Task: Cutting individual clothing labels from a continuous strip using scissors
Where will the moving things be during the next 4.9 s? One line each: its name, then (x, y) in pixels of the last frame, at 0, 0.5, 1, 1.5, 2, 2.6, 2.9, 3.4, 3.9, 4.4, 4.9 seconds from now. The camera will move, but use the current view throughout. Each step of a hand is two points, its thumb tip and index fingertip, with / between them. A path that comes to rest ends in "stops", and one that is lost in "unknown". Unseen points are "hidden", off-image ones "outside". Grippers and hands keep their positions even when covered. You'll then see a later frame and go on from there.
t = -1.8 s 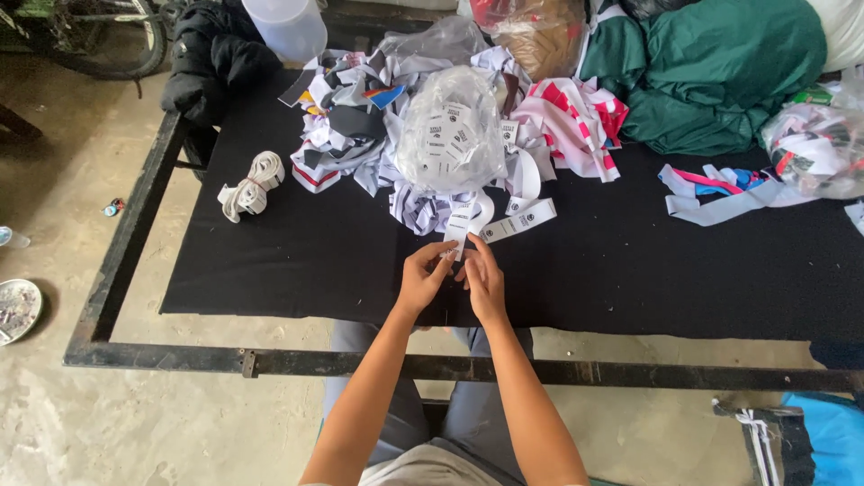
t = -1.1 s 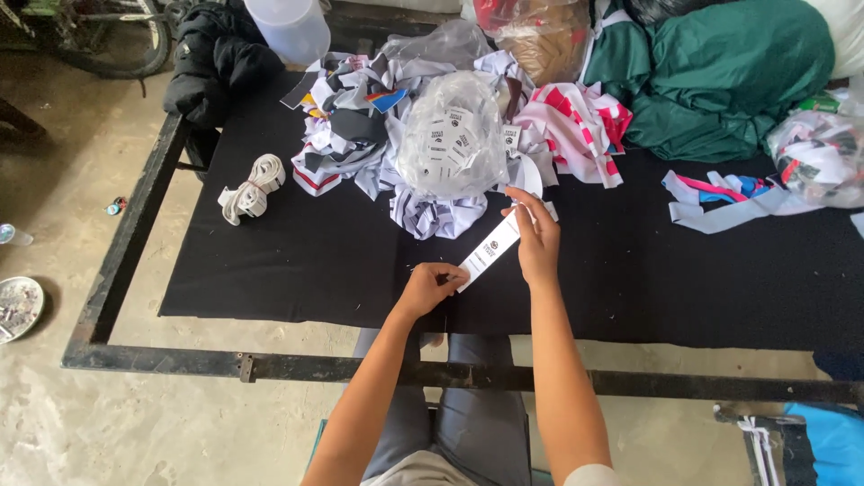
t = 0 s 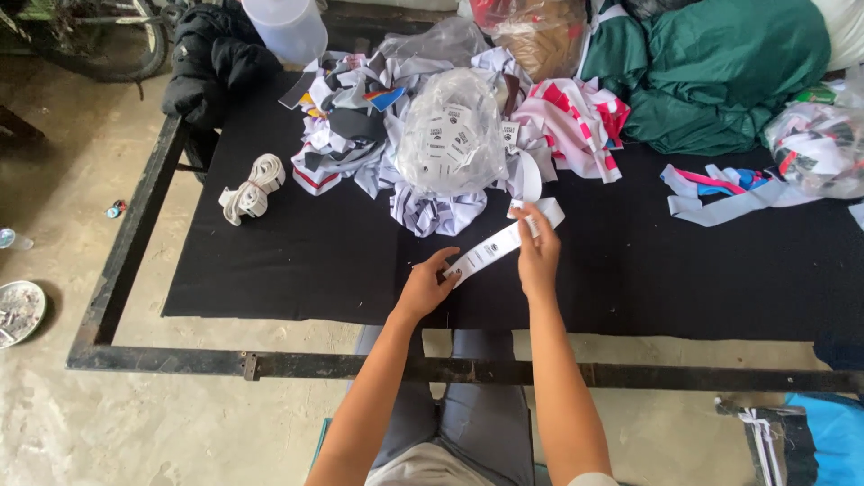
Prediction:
white printed label strip: (510, 238) (524, 251) (529, 249) stops
left hand: (455, 275)/(457, 253) (471, 404)/(463, 412) (437, 330)/(446, 319) (424, 327)/(421, 315) (442, 390)/(442, 381) (447, 244)/(453, 241) (438, 242)/(443, 239) (441, 253)/(445, 248) (438, 255)/(441, 252) (440, 251)/(443, 249) (442, 250)/(445, 243)
right hand: (522, 221)/(521, 204) (514, 246)/(519, 232) (502, 248)/(505, 237) stops

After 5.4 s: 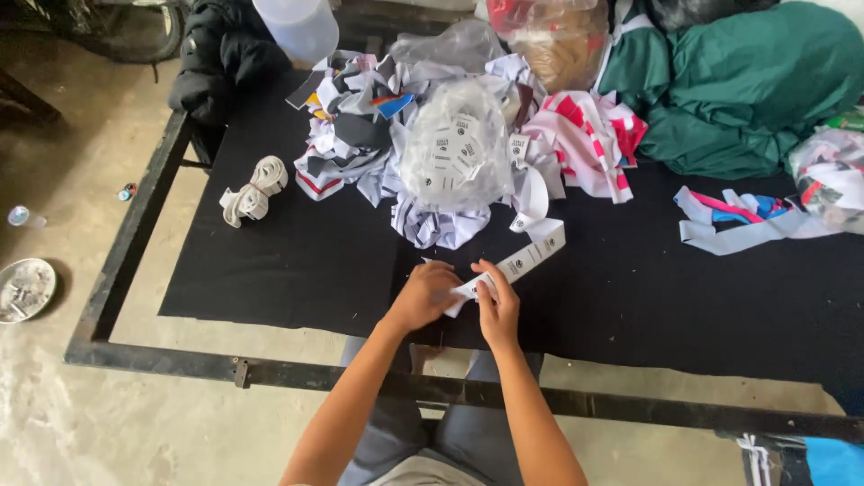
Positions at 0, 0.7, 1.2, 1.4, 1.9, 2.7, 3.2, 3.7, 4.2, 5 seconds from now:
white printed label strip: (518, 263) (514, 271) (516, 270) (517, 269) (517, 271) (517, 271) (515, 273) (515, 263) (530, 304) (531, 289)
left hand: (462, 299)/(457, 295) (451, 292)/(447, 292) (451, 294)/(446, 293) (451, 294)/(446, 293) (451, 295)/(447, 294) (451, 296)/(445, 295) (449, 292)/(441, 290) (439, 281)/(432, 285) (441, 268)/(438, 271) (454, 265)/(446, 270)
right hand: (481, 282)/(481, 263) (479, 284)/(481, 262) (479, 283)/(482, 263) (479, 283)/(482, 263) (479, 282)/(482, 264) (477, 282)/(481, 264) (482, 281)/(482, 263) (528, 256)/(541, 238) (600, 364)/(616, 359) (528, 359)/(533, 354)

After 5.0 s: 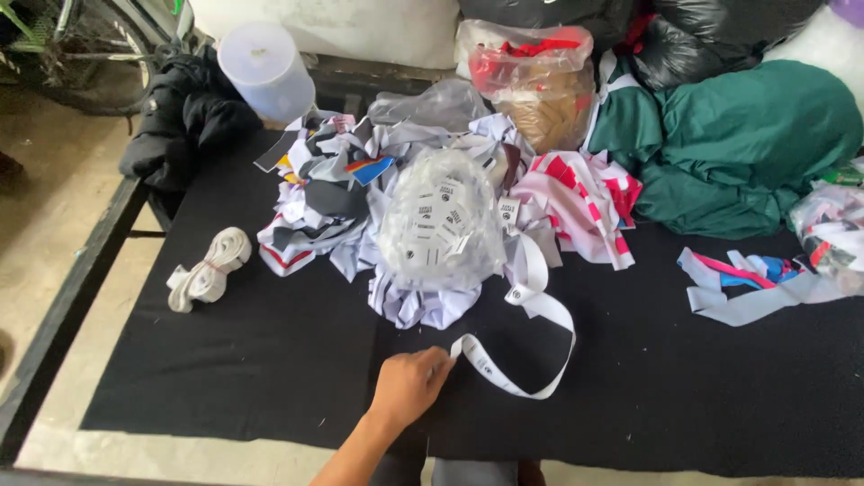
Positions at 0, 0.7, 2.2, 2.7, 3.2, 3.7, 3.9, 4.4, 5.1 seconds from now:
white printed label strip: (545, 393) (554, 391) (531, 379) (527, 365) (505, 330) (501, 327) stops
thread snips with red and green handles: hidden hidden outside (448, 354) (464, 363) (452, 362) (452, 362) (437, 379) (502, 360)
left hand: (448, 362)/(439, 369) (463, 363)/(452, 370) (434, 361)/(434, 367) (426, 362)/(431, 343) (426, 360)/(422, 332) (434, 381)/(440, 349) (431, 381)/(441, 356) (418, 355)/(420, 361) (444, 382)/(442, 377)
right hand: (540, 441)/(545, 433) (531, 407)/(534, 397) (516, 485)/outside (426, 363)/(442, 368) (452, 374)/(440, 350) (438, 368)/(440, 343) (435, 368)/(439, 344) (427, 386)/(430, 355) (487, 359)/(479, 332)

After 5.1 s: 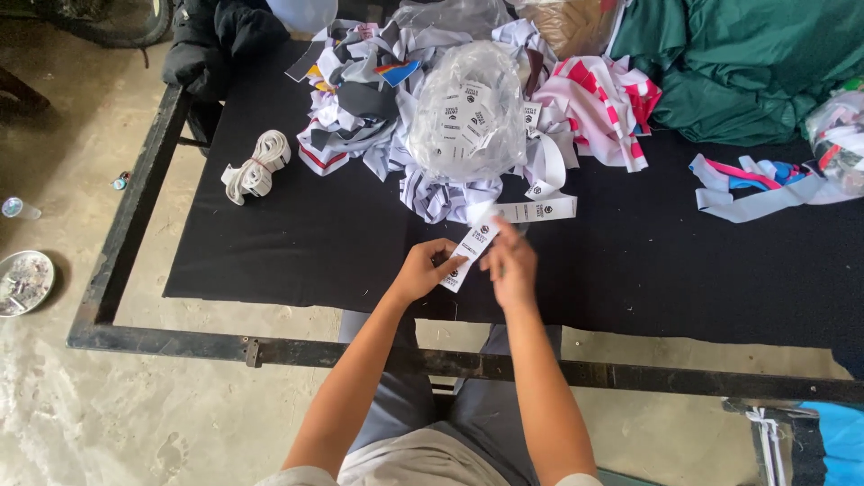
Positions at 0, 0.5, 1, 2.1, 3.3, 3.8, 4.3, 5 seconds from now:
white printed label strip: (510, 213) (520, 200) (519, 203) (504, 208) (517, 220) (513, 229) (517, 226) (530, 243)
thread snips with red and green handles: (516, 240) (600, 226) (496, 262) (480, 264) (512, 250) (537, 246) (549, 243) (573, 253)
left hand: (464, 261)/(462, 259) (444, 241)/(446, 242) (458, 253)/(460, 237) (458, 252)/(459, 253) (461, 255)/(457, 249) (451, 242)/(442, 251) (440, 243)/(438, 243) (430, 246)/(427, 244)
right hand: (503, 239)/(497, 218) (586, 214)/(579, 203) (484, 253)/(478, 230) (471, 255)/(470, 253) (498, 246)/(497, 221) (519, 243)/(524, 218) (533, 241)/(543, 218) (556, 244)/(558, 229)

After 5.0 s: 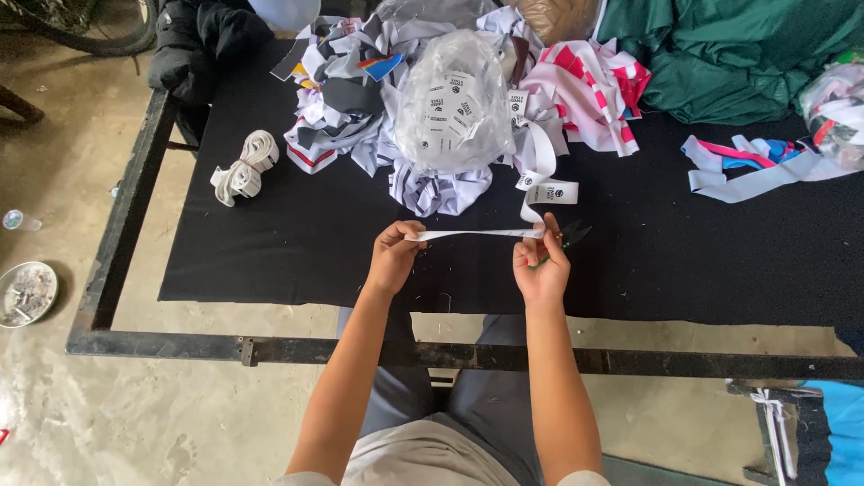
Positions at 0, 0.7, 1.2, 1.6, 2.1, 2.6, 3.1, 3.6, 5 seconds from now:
white printed label strip: (520, 232) (513, 221) (509, 215) (507, 215) (509, 212) (513, 218) (509, 219) (505, 221) (507, 212)
thread snips with red and green handles: (564, 240) (563, 245) (567, 244) (566, 242) (567, 245) (552, 237) (548, 236) (530, 240) (469, 258)
left hand: (420, 239)/(416, 238) (428, 241)/(420, 238) (425, 231)/(424, 226) (421, 226)/(425, 235) (425, 232)/(434, 220) (473, 276)/(466, 247) (465, 262)/(469, 245) (449, 249)/(454, 232) (448, 242)/(443, 222)
right hand: (547, 232)/(548, 216) (549, 230)/(552, 210) (550, 232)/(554, 210) (552, 233)/(554, 209) (553, 232)/(556, 209) (532, 234)/(530, 207) (531, 231)/(523, 207) (516, 232)/(511, 212) (457, 259)/(461, 244)

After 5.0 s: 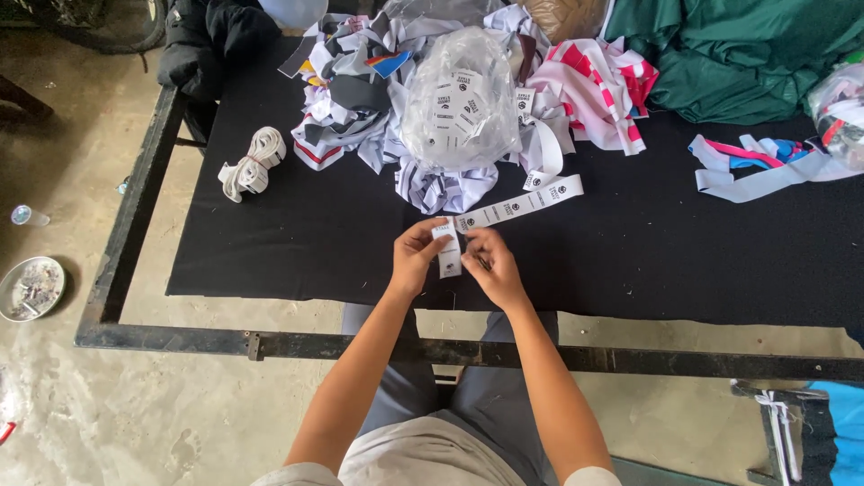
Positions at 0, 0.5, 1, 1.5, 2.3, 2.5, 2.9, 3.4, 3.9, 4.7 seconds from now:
left hand: (454, 238)/(449, 218) (453, 239)/(451, 217) (461, 259)/(466, 236) (460, 261)/(466, 238) (460, 261)/(465, 238) (460, 262)/(465, 238) (461, 262)/(467, 238) (462, 261)/(467, 237) (463, 264)/(468, 240) (462, 258)/(462, 229)
right hand: (463, 255)/(467, 240) (482, 241)/(478, 247) (477, 242)/(480, 262) (474, 244)/(482, 265) (474, 245)/(485, 263) (474, 245)/(484, 263) (473, 245)/(484, 262) (473, 245)/(484, 260) (472, 246)/(483, 263) (479, 243)/(480, 264)

